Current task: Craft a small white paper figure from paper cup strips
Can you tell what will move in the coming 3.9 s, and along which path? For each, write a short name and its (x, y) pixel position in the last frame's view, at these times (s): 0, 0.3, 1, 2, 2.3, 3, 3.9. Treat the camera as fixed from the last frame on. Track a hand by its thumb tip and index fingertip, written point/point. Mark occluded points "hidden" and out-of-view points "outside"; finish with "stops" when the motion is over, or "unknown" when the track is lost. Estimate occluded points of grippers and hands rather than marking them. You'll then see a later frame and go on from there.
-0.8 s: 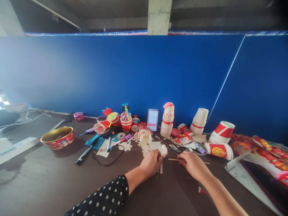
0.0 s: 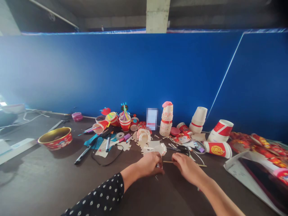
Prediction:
thin wooden stick: (184, 164) (186, 166) (183, 169) stops
left hand: (164, 175)/(162, 170) (160, 172)/(162, 171) (162, 170)/(163, 170) (159, 168)/(160, 171) stops
right hand: (176, 160)/(173, 164) (174, 162)/(169, 166) (174, 168)/(167, 172) (169, 168)/(166, 173) (168, 170)/(166, 174) (168, 170)/(167, 173) (167, 168)/(166, 174)

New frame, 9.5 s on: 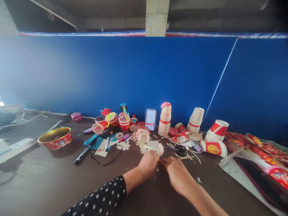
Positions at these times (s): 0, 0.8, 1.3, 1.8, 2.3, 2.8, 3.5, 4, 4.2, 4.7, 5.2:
left hand: (158, 161)/(156, 164) (154, 159)/(157, 163) (154, 161)/(157, 163) (157, 160)/(158, 162) (157, 158)/(155, 162) (158, 158)/(156, 162) (158, 158)/(156, 163) (159, 156)/(156, 162) stops
right hand: (169, 166)/(161, 166) (167, 165)/(160, 165) (165, 163)/(159, 162) (165, 162)/(160, 161) (168, 165)/(158, 161) (166, 164)/(159, 162) (166, 164)/(158, 160) (165, 163)/(158, 158) stops

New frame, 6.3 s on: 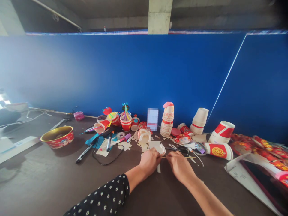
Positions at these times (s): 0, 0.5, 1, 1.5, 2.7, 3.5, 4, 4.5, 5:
thin wooden stick: (178, 157) (178, 157) (182, 159) (184, 158) (184, 158) (185, 158) (183, 161) (183, 156) (182, 161)
left hand: (159, 157)/(159, 160) (159, 157)/(160, 160) (160, 156)/(159, 161) (159, 157)/(159, 161) (159, 156)/(159, 160) (160, 155)/(159, 158) (159, 158)/(160, 158) (162, 175)/(161, 163) (164, 171)/(163, 164)
right hand: (169, 157)/(166, 162) (168, 156)/(166, 161) (174, 154)/(172, 161) (164, 155)/(158, 153) (162, 155)/(157, 155) (170, 153)/(164, 149) (174, 159)/(171, 163) (174, 152)/(171, 155) (171, 161)/(169, 166)

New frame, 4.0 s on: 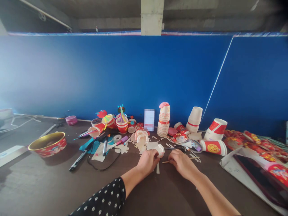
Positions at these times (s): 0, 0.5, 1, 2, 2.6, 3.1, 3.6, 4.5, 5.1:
left hand: (158, 158)/(158, 159) (161, 175)/(160, 163) (163, 171)/(161, 164) (162, 167)/(162, 170) (160, 166)/(161, 168) (159, 165)/(161, 167) (156, 164)/(162, 166) (162, 169)/(163, 169) (160, 166)/(162, 168)
right hand: (172, 159)/(169, 163) (172, 152)/(169, 155) (169, 161)/(167, 166) (168, 167)/(165, 169) (167, 166)/(166, 169) (168, 169)/(166, 174) (168, 170)/(165, 172) (167, 167)/(165, 170) (169, 166)/(165, 171)

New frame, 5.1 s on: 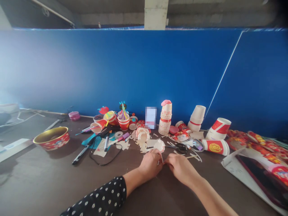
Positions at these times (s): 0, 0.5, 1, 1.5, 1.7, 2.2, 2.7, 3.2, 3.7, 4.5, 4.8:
left hand: (161, 164)/(162, 166) (161, 166)/(162, 166) (160, 164)/(161, 165) (159, 163)/(160, 163) (158, 164)/(160, 159) (157, 162)/(160, 161) (158, 159)/(160, 164) (160, 158)/(159, 165) (154, 158)/(158, 159) (157, 158)/(159, 161) (158, 157)/(160, 162)
right hand: (170, 164)/(165, 169) (167, 164)/(165, 168) (169, 165)/(165, 168) (169, 163)/(163, 165) (168, 161)/(163, 164) (166, 162)/(162, 164) (168, 160)/(162, 160) (169, 165)/(163, 165) (167, 165)/(162, 164) (165, 163)/(161, 161) (168, 164)/(160, 159)

